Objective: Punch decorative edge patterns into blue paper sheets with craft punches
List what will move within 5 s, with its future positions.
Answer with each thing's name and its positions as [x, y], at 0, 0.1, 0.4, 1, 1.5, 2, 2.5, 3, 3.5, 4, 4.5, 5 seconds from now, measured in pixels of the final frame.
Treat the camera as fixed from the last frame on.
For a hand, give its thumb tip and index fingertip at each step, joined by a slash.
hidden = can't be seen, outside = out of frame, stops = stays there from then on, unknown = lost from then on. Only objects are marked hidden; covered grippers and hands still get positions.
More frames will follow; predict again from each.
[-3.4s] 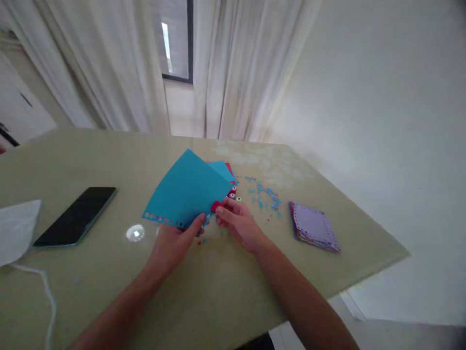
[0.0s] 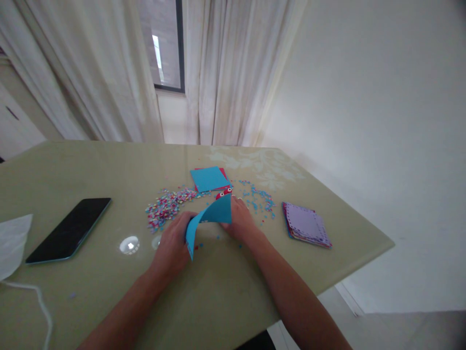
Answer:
blue paper sheet with punched edges: [206, 216] [198, 201] [158, 201] [165, 198] [165, 198] [165, 198] [166, 198] [167, 197] [168, 197] [176, 198] [182, 201] [182, 199]
left hand: [197, 224]/[201, 221] [189, 216]/[192, 215] [188, 212]/[191, 213] [197, 215]/[194, 215] [198, 216]/[196, 214] [197, 216]/[195, 214] [198, 215]/[197, 216] [198, 214]/[196, 215] [197, 215]/[196, 215] [200, 216]/[198, 216] [202, 219]/[201, 220] [204, 218]/[203, 218]
right hand: [217, 215]/[217, 207] [214, 215]/[217, 207] [216, 213]/[210, 207] [217, 205]/[215, 198] [215, 206]/[215, 199] [213, 207]/[210, 199] [214, 207]/[212, 200] [212, 208]/[211, 201] [211, 210]/[211, 202] [212, 210]/[213, 203] [212, 209]/[216, 212] [212, 210]/[215, 213]

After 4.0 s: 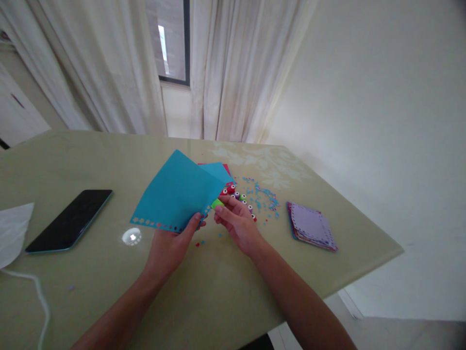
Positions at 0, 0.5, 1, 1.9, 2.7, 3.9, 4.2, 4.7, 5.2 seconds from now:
blue paper sheet with punched edges: [178, 193] [184, 197] [185, 194] [181, 195] [157, 192] [177, 194] [183, 194] [190, 198] [195, 196]
green craft punch: [217, 205] [217, 206] [217, 206] [216, 208] [199, 231] stops
left hand: [202, 213]/[201, 213] [205, 216]/[203, 217] [206, 216]/[206, 215] [206, 215]/[203, 213] [187, 208]/[188, 210] [199, 212]/[195, 217] [201, 214]/[195, 218] [202, 216]/[198, 226] [205, 218]/[200, 229]
right hand: [216, 208]/[217, 200] [216, 206]/[219, 209] [216, 208]/[218, 210] [215, 209]/[216, 209] [210, 219]/[205, 210] [210, 212]/[220, 202] [209, 213]/[221, 202] [215, 210]/[217, 204] [220, 204]/[222, 209]

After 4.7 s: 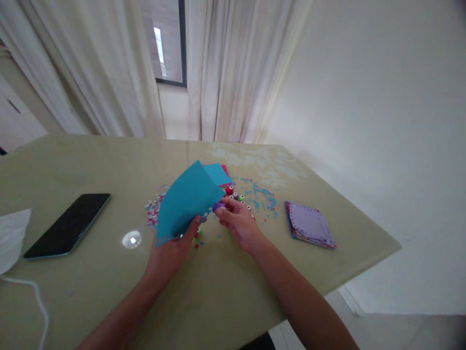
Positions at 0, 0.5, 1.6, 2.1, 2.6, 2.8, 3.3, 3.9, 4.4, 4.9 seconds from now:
blue paper sheet with punched edges: [188, 199] [193, 197] [177, 194] [189, 200] [189, 197] [180, 195] [180, 196] [183, 195] [181, 195] [187, 199]
purple craft punch: [218, 208] [219, 206] [221, 207] [225, 212] [228, 215] [225, 204] [221, 204] stops
left hand: [201, 218]/[197, 227] [204, 220]/[199, 231] [198, 211]/[196, 218] [206, 220]/[206, 232] [199, 214]/[193, 210] [198, 213]/[196, 213] [200, 213]/[197, 212] [200, 213]/[198, 214] [200, 212]/[198, 212] [203, 217]/[203, 217]
right hand: [213, 211]/[215, 205] [218, 205]/[221, 210] [216, 214]/[218, 198] [226, 207]/[221, 203] [226, 218]/[223, 215] [221, 205]/[218, 200] [214, 209]/[221, 200] [212, 211]/[223, 199] [212, 211]/[222, 198] [222, 201]/[222, 197]

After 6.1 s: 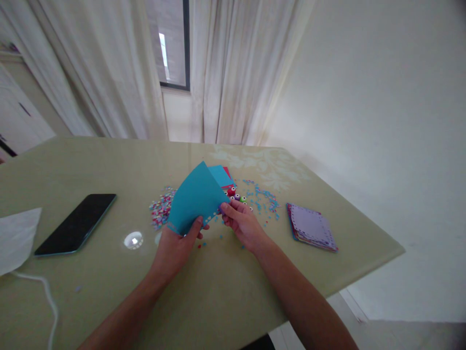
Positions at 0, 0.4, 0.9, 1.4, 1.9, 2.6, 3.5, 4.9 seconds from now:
blue paper sheet with punched edges: [197, 197] [198, 198] [179, 194] [204, 205] [186, 197] [190, 197] [196, 199] [199, 198]
green craft punch: [235, 230] [235, 230] [235, 230] [235, 230] [230, 210] [229, 205] [229, 206] [225, 209]
purple craft punch: [222, 208] [223, 209] [220, 220] [245, 234] [245, 234] [245, 234] [245, 234] hidden
left hand: [203, 216]/[201, 224] [206, 217]/[203, 225] [194, 210]/[196, 217] [212, 224]/[207, 221] [202, 214]/[200, 216] [204, 214]/[202, 217] [208, 217]/[207, 224] [205, 218]/[203, 227]
right hand: [220, 205]/[222, 210] [219, 208]/[222, 212] [218, 226]/[211, 218] [233, 219]/[236, 220] [223, 215]/[222, 209] [225, 206]/[225, 206] [228, 199]/[227, 201] [225, 204]/[224, 208]

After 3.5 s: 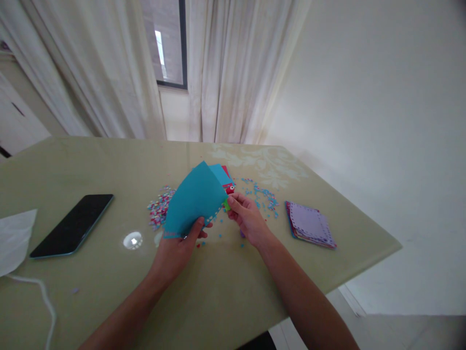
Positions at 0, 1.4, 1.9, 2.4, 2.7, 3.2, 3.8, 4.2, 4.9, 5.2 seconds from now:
blue paper sheet with punched edges: [194, 198] [198, 197] [199, 198] [183, 194] [192, 189] [192, 190] [184, 190] [181, 189] [187, 192] [188, 192]
green craft punch: [227, 205] [223, 208] [223, 209] [220, 220] [208, 229] stops
purple craft punch: [242, 234] hidden hidden hidden hidden [240, 231] [222, 220] [219, 213] [216, 217] [215, 219]
left hand: [207, 216]/[206, 224] [204, 218]/[202, 226] [204, 217]/[202, 227] [194, 213]/[187, 226] [196, 212]/[188, 209] [183, 204]/[177, 209] [193, 208]/[190, 211] [199, 210]/[197, 216] [207, 217]/[204, 222] [207, 217]/[205, 222]
right hand: [227, 198]/[226, 200] [223, 203]/[223, 207] [220, 206]/[223, 210] [219, 224]/[214, 216] [217, 221]/[215, 216] [238, 237]/[232, 225] [217, 211]/[212, 217] [212, 222]/[215, 210] [210, 223]/[212, 219] [208, 226]/[207, 221]

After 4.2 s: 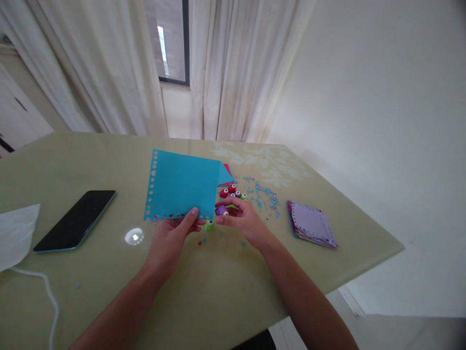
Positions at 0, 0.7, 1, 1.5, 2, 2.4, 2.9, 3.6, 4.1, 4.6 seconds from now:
blue paper sheet with punched edges: [183, 187] [189, 189] [190, 190] [190, 190] [184, 184] [183, 185] [189, 190] [184, 187] [185, 187] [191, 191]
purple craft punch: [221, 211] [218, 215] [218, 217] [217, 217] [228, 208] [221, 222] stops
green craft punch: [231, 204] [231, 204] [231, 204] [231, 204] [231, 204] [231, 204] [231, 206] [219, 210] [218, 213] [218, 216]
left hand: [201, 208]/[199, 214] [209, 215]/[206, 220] [209, 215]/[207, 220] [210, 215]/[208, 217] [205, 210]/[202, 213] [204, 210]/[202, 215] [205, 212]/[202, 218] [204, 212]/[201, 216] [204, 212]/[202, 219] [208, 215]/[206, 220]
right hand: [214, 220]/[217, 208] [212, 221]/[214, 217] [210, 224]/[209, 219] [209, 224]/[210, 219] [223, 213]/[222, 202] [222, 227]/[217, 220] [232, 210]/[231, 201] [213, 219]/[226, 209] [212, 224]/[223, 211] [213, 225]/[216, 217]

